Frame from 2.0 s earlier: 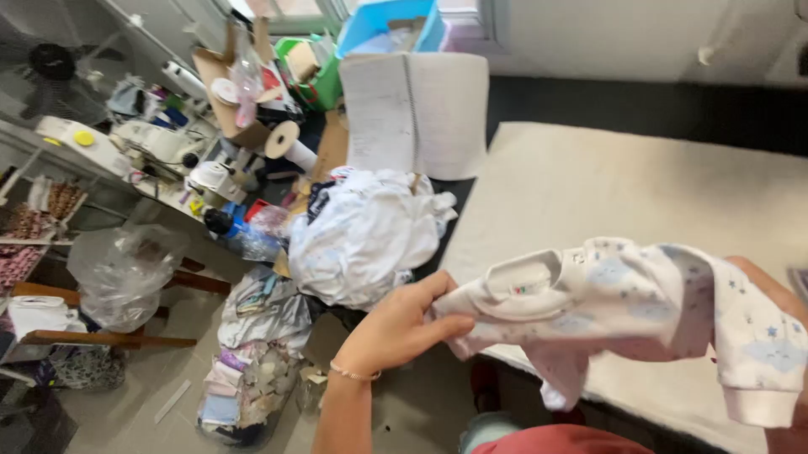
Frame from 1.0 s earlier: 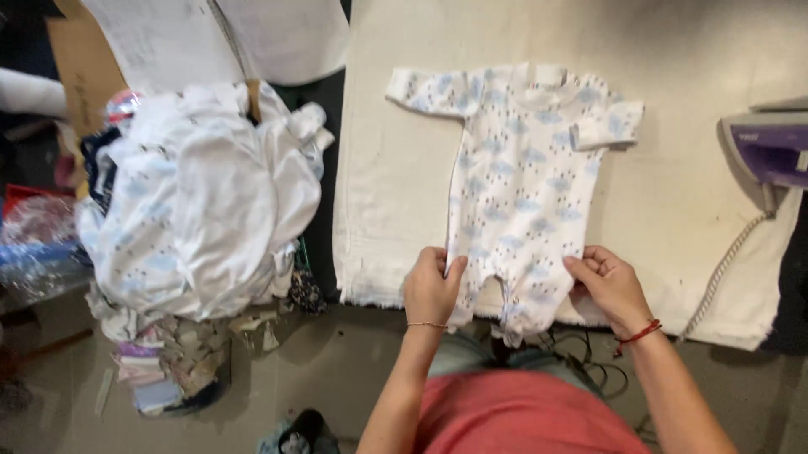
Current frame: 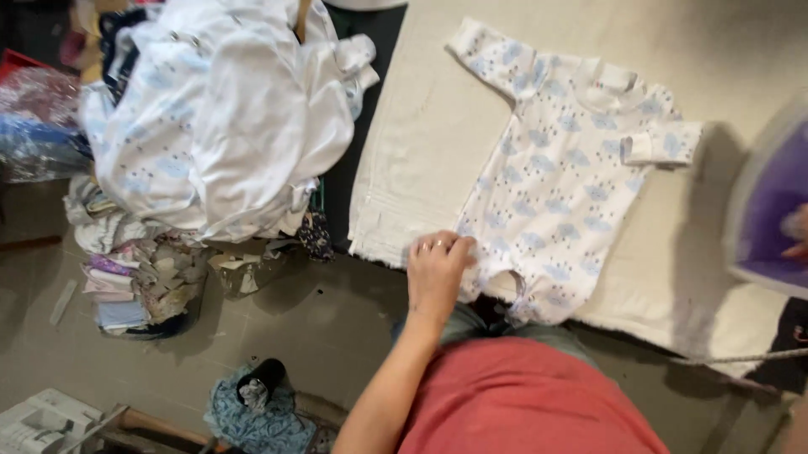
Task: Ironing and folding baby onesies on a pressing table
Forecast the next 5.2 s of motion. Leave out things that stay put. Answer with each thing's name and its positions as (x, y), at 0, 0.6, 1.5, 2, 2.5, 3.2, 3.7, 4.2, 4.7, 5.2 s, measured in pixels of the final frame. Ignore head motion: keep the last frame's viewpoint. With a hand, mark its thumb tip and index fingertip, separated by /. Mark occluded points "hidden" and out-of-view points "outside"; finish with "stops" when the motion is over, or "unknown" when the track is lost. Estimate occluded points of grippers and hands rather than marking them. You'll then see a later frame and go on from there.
white baby onesie with blue cloud print: (562, 195) (537, 210) (566, 159) (550, 201) (566, 179) (547, 180) (579, 187) (570, 193) (577, 190) (628, 184)
purple and white steam iron: (776, 208) (592, 191) (498, 228) (597, 138) (604, 246) (640, 155) (559, 133) (537, 181) (574, 195) (585, 205)
left hand: (473, 257)/(468, 243) (366, 311)/(365, 304) (438, 302)/(435, 299) (439, 304)/(435, 301) (489, 279)/(477, 284) (560, 59)/(536, 48) (547, 51)/(527, 47) (544, 52)/(527, 47) (551, 51)/(545, 39) (740, 71)/(749, 75)
right hand: (768, 234)/(797, 231) (579, 191)/(617, 196) (512, 270)/(513, 235) (584, 131)/(615, 131) (628, 235)/(614, 233) (687, 106)/(654, 136) (586, 74)/(571, 112) (558, 144)/(558, 182) (614, 167)/(606, 202) (806, 210)/(791, 201)

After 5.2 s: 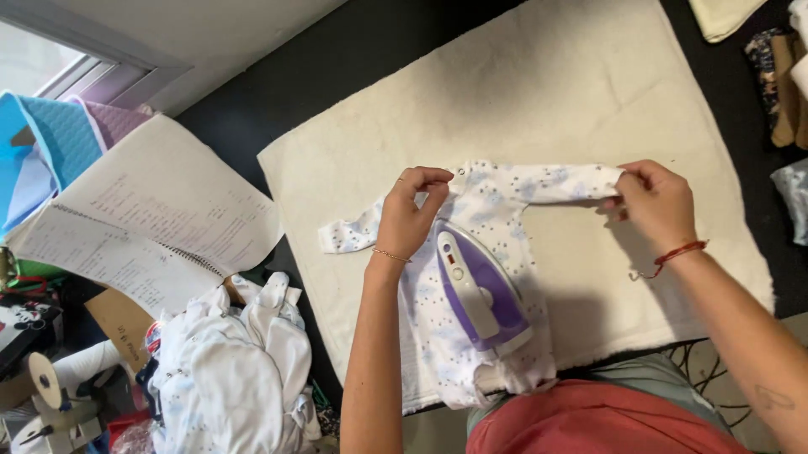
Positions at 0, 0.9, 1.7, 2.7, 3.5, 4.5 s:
white baby onesie with blue cloud print: (486, 252) (467, 251) (464, 271) (464, 271) (464, 271) (463, 278)
purple and white steam iron: (477, 288) (477, 288) (477, 288) (541, 205) (586, 197) (377, 242)
left hand: (441, 187)/(451, 180) (524, 208)/(519, 174) (641, 344)/(624, 364) (461, 313)/(418, 288) (320, 285)/(295, 279) (299, 268)/(295, 254)
right hand: (622, 182)/(608, 180) (597, 172)/(615, 160) (518, 262)/(507, 242) (502, 198)/(500, 164) (557, 177)/(567, 147) (350, 252)/(345, 228)

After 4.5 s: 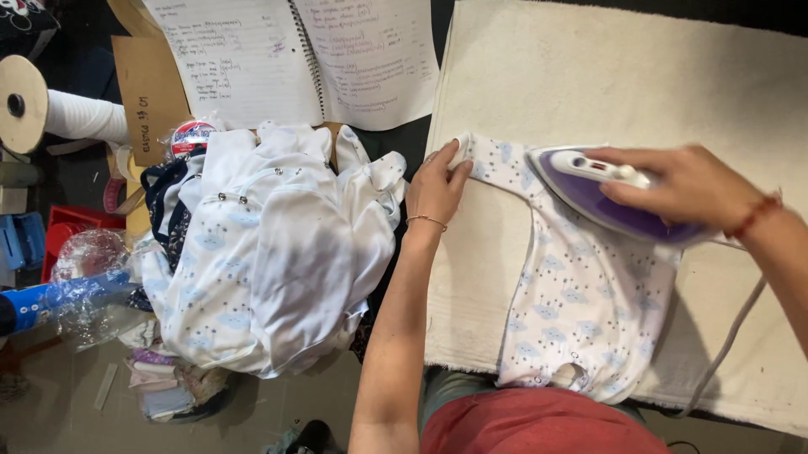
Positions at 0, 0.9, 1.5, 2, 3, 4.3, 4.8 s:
white baby onesie with blue cloud print: (593, 271) (591, 271) (586, 271) (604, 290) (606, 178) (620, 203) (617, 216)
purple and white steam iron: (619, 192) (584, 154) outside outside outside stops
left hand: (467, 164)/(458, 144) (448, 162)/(445, 147) (564, 222)/(544, 217) (598, 261)/(591, 262) (597, 360)/(604, 359) (635, 392)/(620, 396) (617, 399)/(613, 408)
right hand: (608, 186)/(589, 154) (565, 153)/(544, 123) outside outside (802, 344)/outside (649, 293)/(650, 282) (634, 354)/(625, 359)

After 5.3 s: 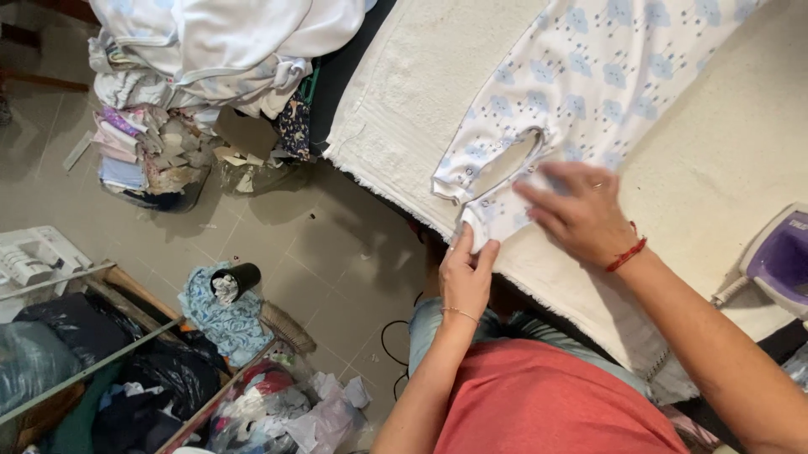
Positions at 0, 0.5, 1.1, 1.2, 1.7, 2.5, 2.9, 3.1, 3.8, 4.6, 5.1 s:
white baby onesie with blue cloud print: (588, 82) (604, 67) (599, 74) (603, 83) (594, 74) (586, 77) (584, 70) (567, 71) (564, 81) (564, 88) (557, 92)
purple and white steam iron: (780, 259) (780, 259) outside (753, 205) (543, 195) (623, 132) (612, 138) (639, 93) (468, 75) (451, 68) (447, 52)
left hand: (501, 241)/(474, 220) (482, 255)/(470, 226) (475, 264)/(468, 228) (472, 263)/(467, 228) (453, 264)/(455, 230) (425, 217)/(429, 210) (407, 176)/(414, 189) (382, 176)/(391, 191) (401, 185)/(393, 201) (407, 191)/(409, 188) (417, 207)/(389, 179)
right hand: (532, 204)/(518, 188) (752, 319)/(781, 345) outside (735, 236)/(765, 202) (542, 236)/(572, 201) (615, 158)/(660, 127) (626, 160)/(626, 110) (609, 92)/(679, 95) (495, 121)/(505, 79) (491, 119)/(505, 83) (492, 111)/(509, 66)

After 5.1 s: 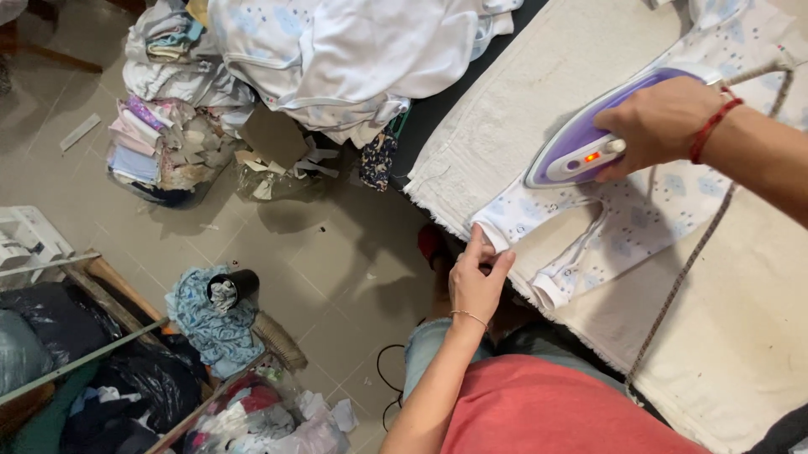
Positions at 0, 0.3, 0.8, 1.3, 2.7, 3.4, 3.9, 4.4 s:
white baby onesie with blue cloud print: (663, 170) (683, 153) (674, 168) (698, 160) (660, 176) (744, 180) (783, 186) (610, 237)
purple and white steam iron: (609, 132) (554, 157) (723, 119) outside outside stops
left hand: (511, 257)/(478, 225) (502, 258)/(476, 228) (504, 264)/(479, 229) (615, 116)/(607, 96) (665, 164)/(728, 141) (542, 97)/(569, 95) (574, 48)/(592, 46) (453, 154)/(482, 162)
right hand: (601, 179)/(625, 141) (556, 206)/(555, 170) (676, 162)/(722, 141) outside outside outside outside (632, 350)/(640, 362)

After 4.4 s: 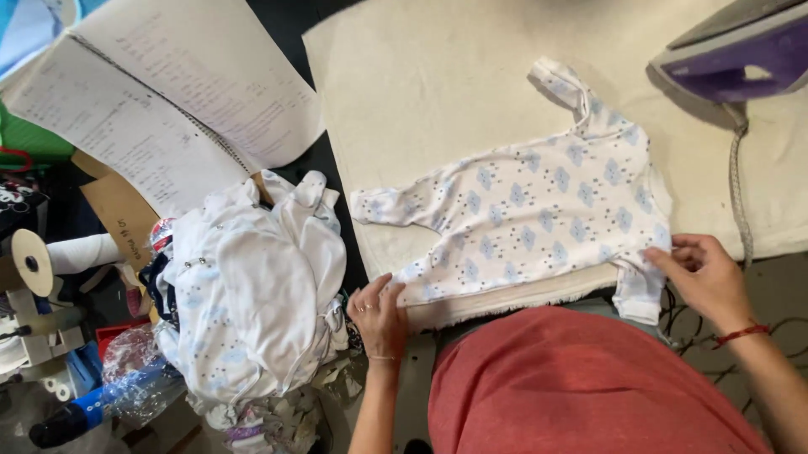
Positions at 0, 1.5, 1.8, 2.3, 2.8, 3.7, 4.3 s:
white baby onesie with blue cloud print: (530, 214) (533, 198) (531, 199) (535, 198) (525, 198) (511, 209) (522, 215)
left hand: (385, 300)/(402, 288) (511, 269)/(504, 256) (623, 245)/(607, 243) (559, 226)/(547, 208) (524, 231)/(549, 204) (368, 204)/(366, 207) (514, 170)/(510, 154)
right hand: (651, 252)/(673, 245) (640, 231)/(659, 230) (631, 245)/(651, 241) (641, 233)/(642, 221) (624, 224)/(619, 213) (623, 127)/(642, 105) (611, 178)/(607, 168)

